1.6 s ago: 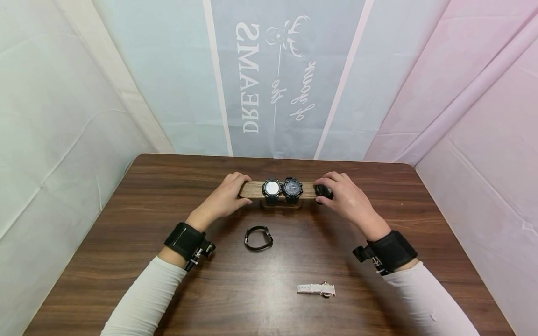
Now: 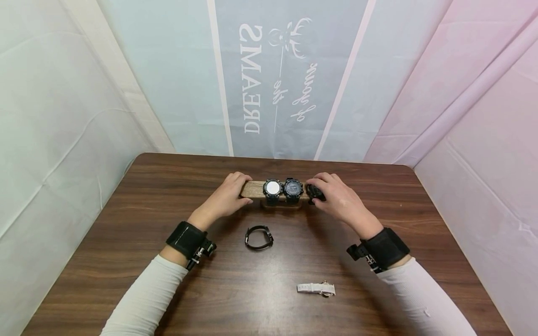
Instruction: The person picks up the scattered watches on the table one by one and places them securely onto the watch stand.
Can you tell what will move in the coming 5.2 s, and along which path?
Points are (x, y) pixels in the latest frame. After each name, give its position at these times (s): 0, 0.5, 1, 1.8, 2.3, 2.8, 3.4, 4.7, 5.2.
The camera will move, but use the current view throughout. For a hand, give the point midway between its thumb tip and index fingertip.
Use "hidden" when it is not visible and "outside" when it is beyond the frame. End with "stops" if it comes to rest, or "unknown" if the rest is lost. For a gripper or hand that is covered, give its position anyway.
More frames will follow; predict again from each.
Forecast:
right hand: (314, 192) (311, 191) (311, 191) (322, 191) (325, 192) (325, 193) (325, 193) (312, 215) (301, 241)

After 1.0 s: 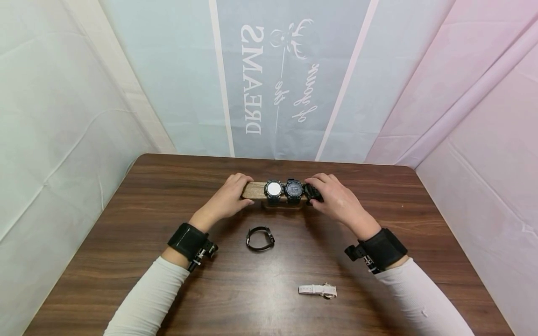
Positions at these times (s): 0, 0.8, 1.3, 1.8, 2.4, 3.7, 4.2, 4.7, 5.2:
right hand: (312, 191) (324, 192) (326, 193) (327, 194) (327, 194) (313, 216) (302, 242) (303, 275) (307, 294)

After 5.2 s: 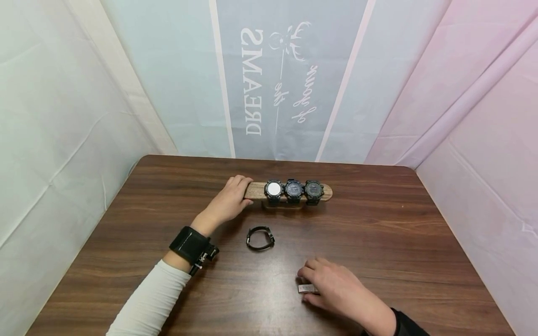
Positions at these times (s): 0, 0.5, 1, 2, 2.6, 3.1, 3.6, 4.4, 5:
white watch with rose-gold case: (308, 288) (307, 287) (306, 281) (293, 221) (301, 207) (299, 205) (297, 199) (293, 198) (289, 203)
right hand: (306, 292) (310, 294) (309, 286) (310, 217) (318, 201) (317, 198) (314, 195) (307, 203) (305, 213)

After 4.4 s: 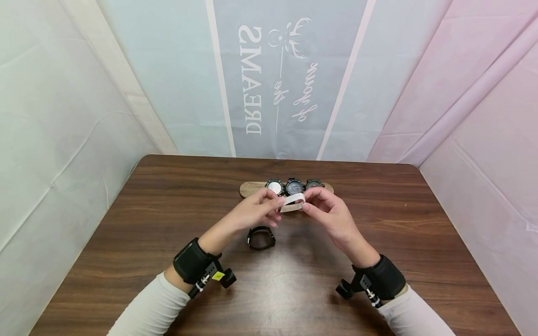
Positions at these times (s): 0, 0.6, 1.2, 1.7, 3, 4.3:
white watch with rose-gold case: (292, 203) (287, 207) (271, 211) (253, 206) (229, 197) (237, 191)
left hand: (286, 203) (281, 203) (267, 206) (254, 202) (233, 195) (243, 189)
right hand: (308, 204) (306, 215) (317, 207) (329, 195) stops

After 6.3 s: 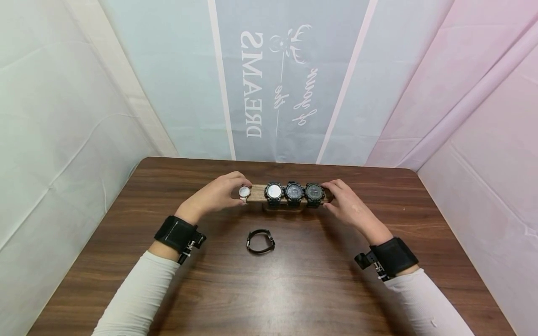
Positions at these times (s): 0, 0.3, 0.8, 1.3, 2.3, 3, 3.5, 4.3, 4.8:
white watch with rose-gold case: (245, 193) (245, 194) (251, 193) (254, 193) stops
left hand: (251, 196) (251, 196) (257, 196) (262, 196) (260, 195) (253, 196) (252, 202) (266, 234) (265, 244)

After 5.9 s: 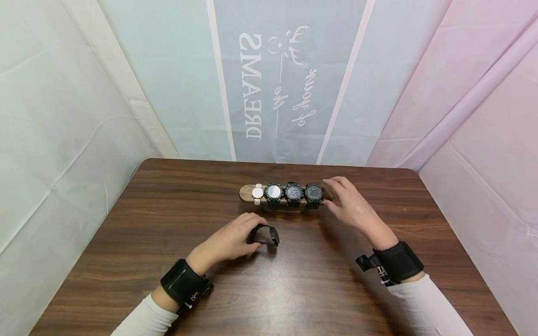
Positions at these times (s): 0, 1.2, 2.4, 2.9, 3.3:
black watch with slim strap: (265, 235) (276, 224) (287, 224) (297, 219) (308, 216)
left hand: (267, 237) (278, 225) (274, 222) (254, 198) (253, 195)
right hand: (328, 192) (284, 226) (290, 227) (301, 223) (312, 219)

